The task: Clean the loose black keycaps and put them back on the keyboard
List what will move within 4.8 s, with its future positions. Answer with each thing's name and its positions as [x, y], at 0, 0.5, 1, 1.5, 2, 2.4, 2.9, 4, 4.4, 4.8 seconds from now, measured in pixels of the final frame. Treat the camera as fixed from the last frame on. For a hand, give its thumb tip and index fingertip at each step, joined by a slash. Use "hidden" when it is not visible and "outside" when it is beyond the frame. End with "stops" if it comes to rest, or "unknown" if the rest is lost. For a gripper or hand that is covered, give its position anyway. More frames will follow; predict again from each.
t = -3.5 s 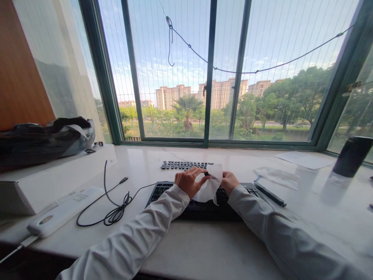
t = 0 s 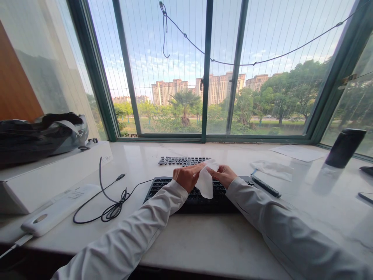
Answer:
white cleaning wipe: [206, 180] [218, 163] [243, 152] [227, 171] stops
black keycap: hidden [203, 166] [201, 166] [197, 170] hidden hidden hidden hidden hidden hidden
left hand: [204, 171]/[207, 165] [205, 168]/[203, 164] [204, 168]/[206, 164] [200, 176]/[201, 169] [177, 198]/[181, 193] stops
right hand: [207, 170]/[205, 173] [222, 155]/[223, 159] [237, 152]/[246, 149] [206, 171]/[204, 171] [196, 187]/[192, 187] [194, 191]/[191, 192] [193, 193]/[190, 195] stops

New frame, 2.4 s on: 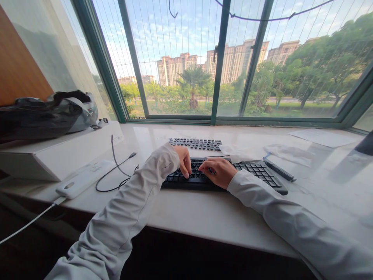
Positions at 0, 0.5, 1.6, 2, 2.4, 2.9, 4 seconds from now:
left hand: [189, 178]/[191, 173] [190, 177]/[191, 172] [188, 174]/[190, 172] [189, 175]/[191, 172] [189, 176]/[192, 172] [185, 175]/[187, 167] [188, 175]/[182, 166]
right hand: [203, 170]/[199, 171] [202, 172]/[198, 174] [203, 173]/[199, 174] [202, 172]/[199, 174] [201, 173]/[197, 174] [193, 180]/[187, 177] [192, 183]/[186, 179]

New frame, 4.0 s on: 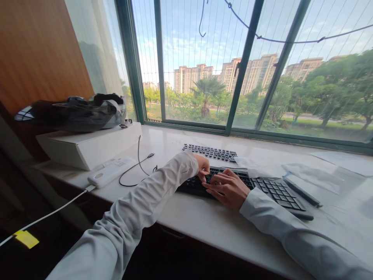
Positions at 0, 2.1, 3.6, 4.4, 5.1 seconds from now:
white cleaning wipe: [256, 166] [251, 161] [237, 169] [236, 169] [243, 167]
left hand: [204, 182]/[199, 172] [207, 156]/[207, 154] [242, 162]/[240, 151] [242, 162]/[237, 156] [244, 162]/[242, 153]
right hand: [210, 191]/[202, 186] [256, 171]/[254, 167] [243, 159]/[235, 161] [239, 159]/[234, 162] [245, 161]/[238, 164]

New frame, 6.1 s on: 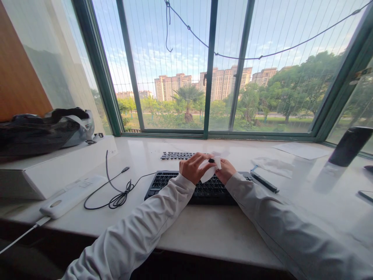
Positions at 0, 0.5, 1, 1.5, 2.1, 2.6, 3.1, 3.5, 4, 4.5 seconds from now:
white cleaning wipe: [212, 168] [211, 167] [212, 176] [215, 175] [212, 178] [213, 179] [215, 176] [212, 174] stops
left hand: [214, 165]/[212, 156] [213, 160]/[209, 157] [213, 163]/[205, 161] [213, 163]/[211, 160] [210, 165]/[208, 162] [210, 165]/[208, 164] [209, 164]/[209, 159] [206, 164]/[207, 160] [212, 161]/[208, 157] [214, 163]/[207, 162]
right hand: [210, 158]/[208, 162] [215, 159]/[216, 157] [211, 161]/[205, 160] [211, 160]/[208, 163] [210, 160]/[206, 167] [210, 161]/[208, 167] [211, 160]/[206, 163] [208, 162]/[208, 162] stops

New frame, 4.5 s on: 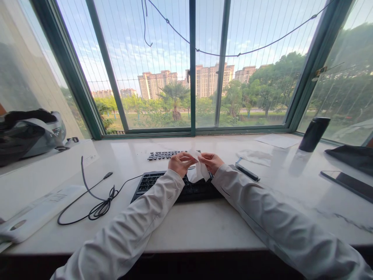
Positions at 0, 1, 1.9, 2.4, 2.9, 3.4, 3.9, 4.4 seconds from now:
white cleaning wipe: [198, 169] [232, 162] stops
black keycap: hidden [196, 157] [194, 160] [181, 172] [174, 187] stops
left hand: [200, 159]/[194, 159] [197, 159]/[195, 159] [194, 160]/[193, 159] [181, 177]/[181, 173] [174, 188]/[172, 178] stops
right hand: [199, 157]/[196, 157] [199, 159]/[195, 155] [193, 164]/[195, 161] [185, 175]/[185, 172] [177, 189]/[174, 187] [175, 189]/[174, 187] stops

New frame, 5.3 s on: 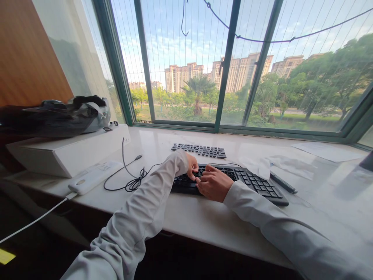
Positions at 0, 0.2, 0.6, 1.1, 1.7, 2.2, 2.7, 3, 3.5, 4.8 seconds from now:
white cleaning wipe: [257, 166] [257, 166] [257, 166] [257, 166] [261, 161] [223, 146] [222, 161] [220, 164] [220, 162] [221, 166]
left hand: [194, 184]/[193, 171] [194, 186]/[193, 170] [196, 166]/[187, 157] [200, 156]/[197, 151] [202, 150]/[199, 152] [226, 156]/[227, 154] [223, 158]/[223, 159] [224, 160]/[225, 158] [224, 160]/[224, 157] [224, 158]/[223, 151]
right hand: [197, 184]/[201, 187] [197, 184]/[203, 189] [197, 183]/[202, 188] [248, 156]/[250, 159] [246, 161]/[245, 159] [238, 146]/[234, 148] [225, 154]/[220, 154] [223, 161]/[220, 159] [226, 156]/[222, 161] [227, 155]/[223, 155]

